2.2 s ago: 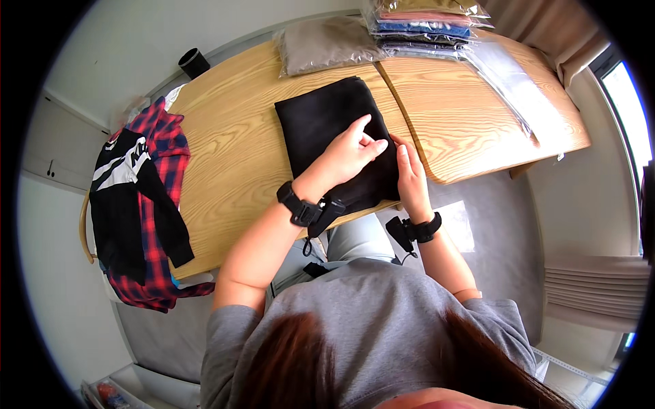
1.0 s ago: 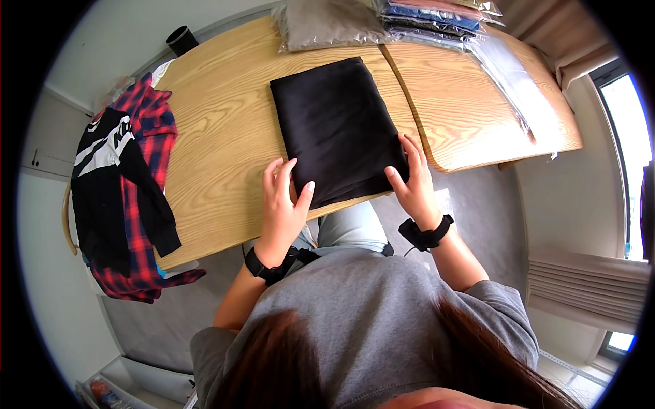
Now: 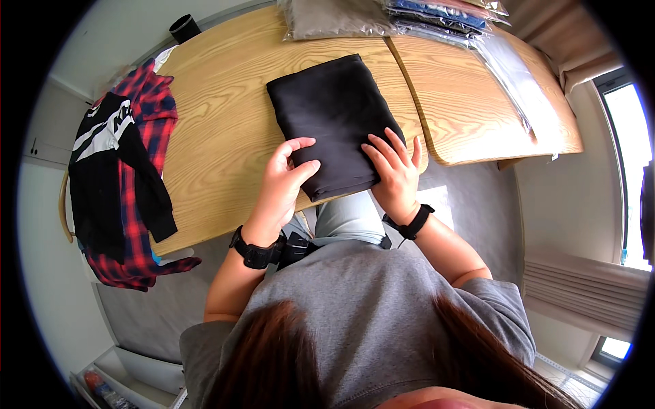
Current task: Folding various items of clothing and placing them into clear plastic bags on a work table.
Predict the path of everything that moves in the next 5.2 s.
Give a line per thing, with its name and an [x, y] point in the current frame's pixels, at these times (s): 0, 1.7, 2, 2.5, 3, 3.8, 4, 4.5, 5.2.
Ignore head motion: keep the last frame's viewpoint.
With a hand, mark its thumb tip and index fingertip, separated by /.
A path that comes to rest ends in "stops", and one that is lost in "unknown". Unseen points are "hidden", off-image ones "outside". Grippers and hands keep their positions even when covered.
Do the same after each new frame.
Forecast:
folded black garment: [335, 125] [337, 135] [340, 135] [339, 133] [341, 128] [332, 121] [330, 119] [334, 106] [343, 107]
left hand: [317, 163]/[315, 140] [300, 131]/[311, 141] [300, 132]/[311, 140] [300, 130]/[309, 144] [298, 107]/[301, 118] [291, 100]/[293, 108] [282, 105]/[272, 91] [316, 155]/[303, 125] [325, 180]/[309, 143]
right hand: [381, 167]/[368, 145] [392, 126]/[393, 127] [377, 100]/[374, 100] [376, 103]/[378, 100] [380, 98]/[384, 97] [360, 155]/[349, 120] [359, 148]/[350, 115] [367, 137]/[355, 105] [505, 92]/[511, 85]

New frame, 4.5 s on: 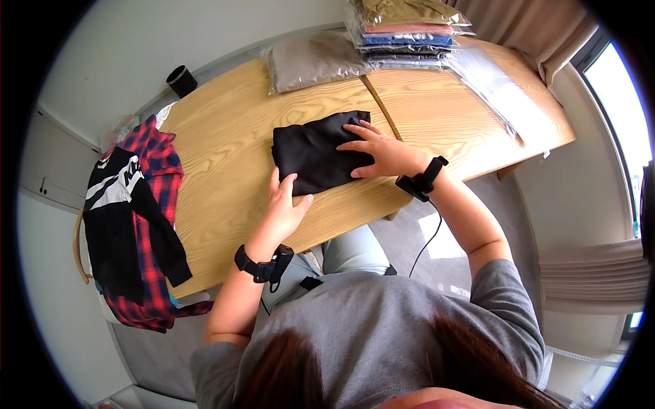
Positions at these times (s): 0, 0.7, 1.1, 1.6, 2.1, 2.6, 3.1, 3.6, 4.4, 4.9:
folded black garment: [321, 152] [329, 152] [329, 152] [329, 152] [329, 152] [329, 152] [338, 148] [346, 156] [391, 168] [391, 166]
clear plastic bag: [494, 92] [494, 92] [489, 83] [495, 81] [377, 109] [256, 196] [225, 206] [234, 209] [260, 185] [259, 166]
left hand: [311, 199]/[297, 173] [321, 222]/[303, 190] [316, 221]/[297, 192] [319, 223]/[297, 193] [290, 214]/[276, 179] [220, 231]/[215, 207] [198, 256]/[191, 235] [202, 255]/[196, 233] [210, 211]/[201, 191] [267, 233]/[266, 206]
right hand: [356, 177]/[341, 148] [485, 103]/[490, 94] [503, 115]/[502, 113] [520, 98]/[514, 99] [366, 142]/[360, 149] [267, 225]/[260, 213] [343, 141]/[335, 113] [351, 152]/[347, 134] [398, 159]/[394, 162] [401, 158]/[390, 160]

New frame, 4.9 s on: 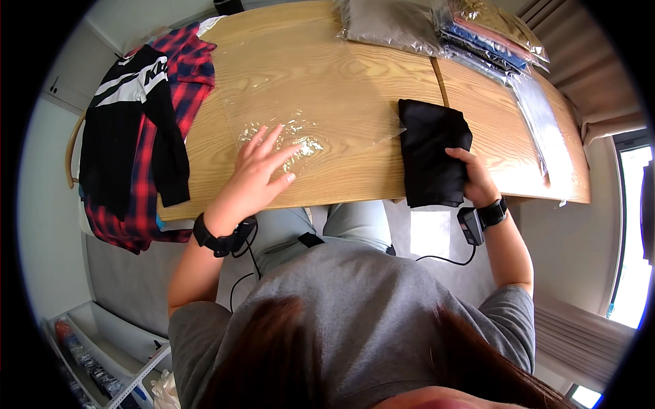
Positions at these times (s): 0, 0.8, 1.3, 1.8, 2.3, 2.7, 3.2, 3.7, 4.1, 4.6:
folded black garment: [434, 152] [392, 150] [342, 174] [347, 165] [342, 125] [316, 105] [295, 120] [294, 128] [299, 135] [285, 138]
clear plastic bag: [307, 102] [284, 92] [273, 84] [284, 87] [279, 89] [276, 92] [274, 99] [271, 106] [276, 110] [269, 114]
left hand: [287, 176]/[296, 146] [266, 147]/[295, 107] [285, 149]/[301, 90] [302, 162]/[326, 111] [313, 179]/[351, 129] [307, 198]/[343, 163] unknown
right hand: [448, 150]/[435, 146] [417, 149]/[394, 127] [349, 168]/[328, 154] [346, 140]/[330, 148] [355, 106]/[344, 116] [324, 114]/[320, 104] [308, 128]/[302, 83] [289, 199]/[274, 180] [315, 140]/[324, 111] [285, 150]/[282, 127]

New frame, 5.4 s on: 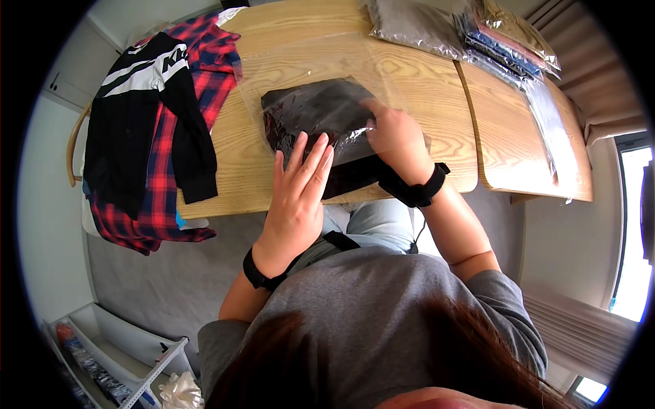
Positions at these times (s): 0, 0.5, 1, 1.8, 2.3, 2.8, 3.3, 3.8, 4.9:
folded black garment: [334, 133] [335, 134] [338, 124] [343, 131] [322, 104] [319, 96] [314, 82] [314, 85] [312, 95]
clear plastic bag: [322, 102] hidden hidden [333, 115] [324, 110] [324, 107] [321, 104] [321, 105] [315, 120]
right hand: [366, 128]/[359, 116] [367, 119]/[354, 104] [340, 127]/[352, 102] [375, 172]/[358, 136] [350, 129]/[327, 102] [336, 124]/[319, 92] [310, 112]/[288, 88] [313, 125]/[294, 101] [406, 220]/[393, 217]

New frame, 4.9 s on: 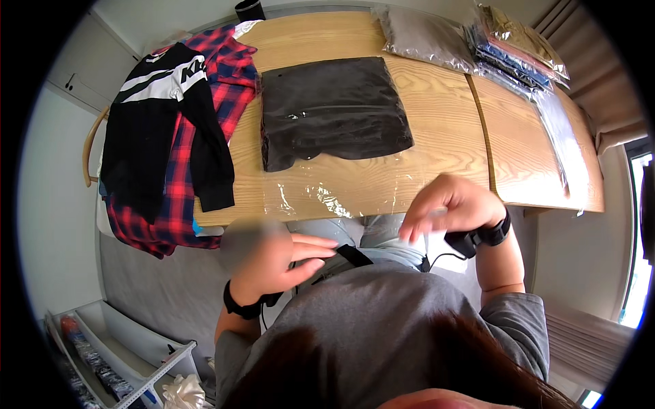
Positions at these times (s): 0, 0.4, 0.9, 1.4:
folded black garment: [333, 110] [342, 113] [369, 131] [369, 131]
clear plastic bag: [336, 135] [345, 140] [369, 156] [368, 149]
left hand: [318, 261]/[328, 255] [275, 178]/[270, 188] [298, 186]/[288, 176] [314, 198]/[331, 177]
right hand: [421, 236]/[408, 233] [416, 159]/[421, 145] [451, 181]/[449, 167] [440, 194]/[428, 181]

